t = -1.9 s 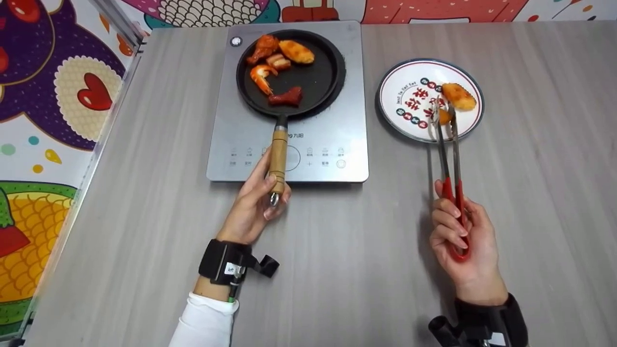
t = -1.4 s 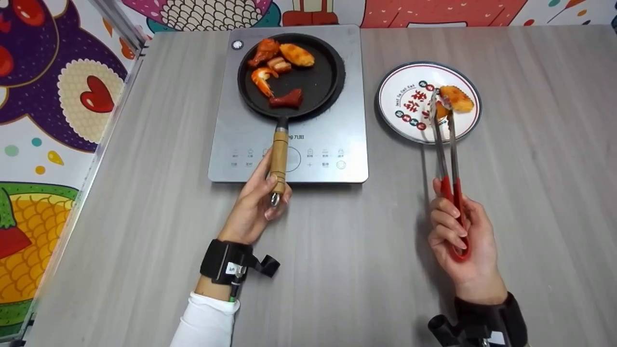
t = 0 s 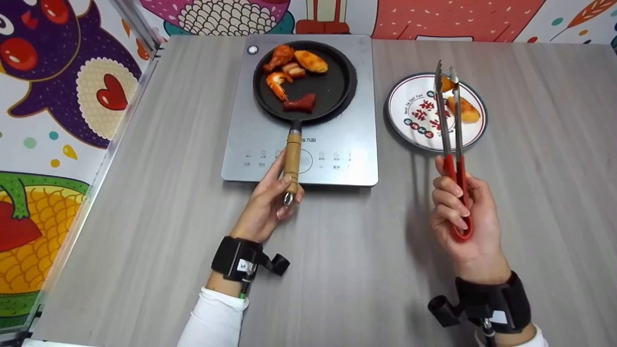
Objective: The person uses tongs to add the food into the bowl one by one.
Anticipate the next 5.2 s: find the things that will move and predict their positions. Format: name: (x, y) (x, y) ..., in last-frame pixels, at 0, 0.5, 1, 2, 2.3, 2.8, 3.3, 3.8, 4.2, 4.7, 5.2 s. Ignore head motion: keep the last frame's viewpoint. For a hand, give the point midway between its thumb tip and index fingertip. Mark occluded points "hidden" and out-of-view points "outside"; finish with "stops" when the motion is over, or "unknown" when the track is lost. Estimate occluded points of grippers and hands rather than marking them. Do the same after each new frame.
red-handled metal tongs: (452, 151) (434, 140) (404, 131) (333, 124) (324, 130) (315, 138) (315, 141) (315, 143) (320, 142) (328, 136) (347, 128)
small orange food chunk: (446, 84) (424, 70) (391, 59) (315, 62) (305, 68) (294, 80) (294, 84) (297, 89) stops
right hand: (450, 171) (432, 160) (404, 150) (336, 144) (326, 149) (318, 155) (317, 158) (317, 158) (321, 157) (326, 153) (344, 145)

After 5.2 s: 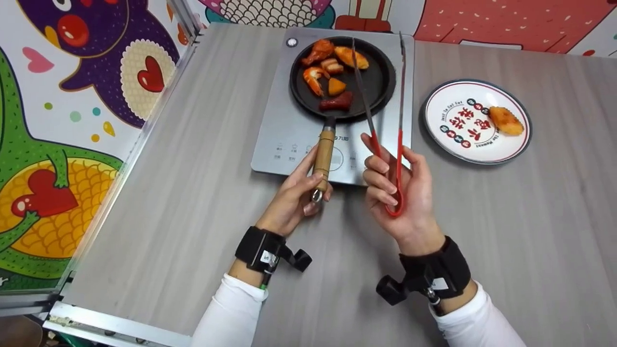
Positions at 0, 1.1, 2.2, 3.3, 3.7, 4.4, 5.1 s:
red-handled metal tongs: (387, 130) (465, 156) (537, 177) (524, 184) (519, 184) (510, 181) (498, 176)
golden chicken wing: (505, 120) (505, 120) (505, 120) (500, 121) (496, 127) (489, 122) (476, 115)
right hand: (381, 148) (458, 172) (537, 194) (525, 200) (521, 200) (514, 200) (500, 203)

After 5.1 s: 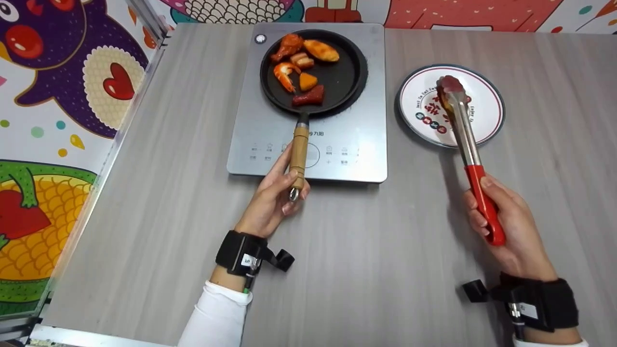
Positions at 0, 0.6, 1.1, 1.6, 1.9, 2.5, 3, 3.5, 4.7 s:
red-handled metal tongs: (471, 160) (461, 158) (453, 141) (439, 128) (424, 124) (399, 110) (398, 97) (401, 90) (424, 87)
golden chicken wing: (446, 100) (428, 95) (414, 77) (389, 67) (370, 69) (339, 70) (327, 73) (329, 73) (333, 78)
right hand: (475, 186) (467, 180) (460, 165) (451, 151) (438, 148) (416, 127) (416, 109) (423, 100) (453, 99)

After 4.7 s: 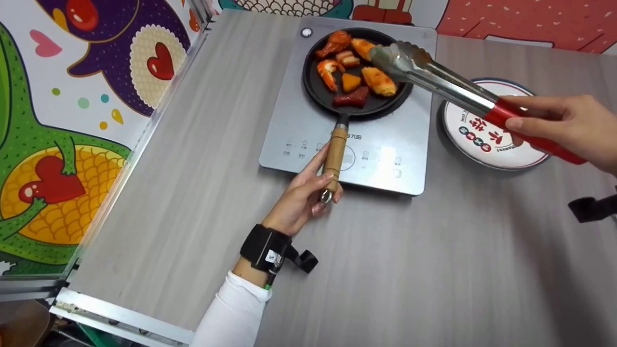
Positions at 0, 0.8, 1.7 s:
red-handled metal tongs: (477, 101) (545, 210) (519, 241)
right hand: (508, 117) (585, 244) (544, 270)

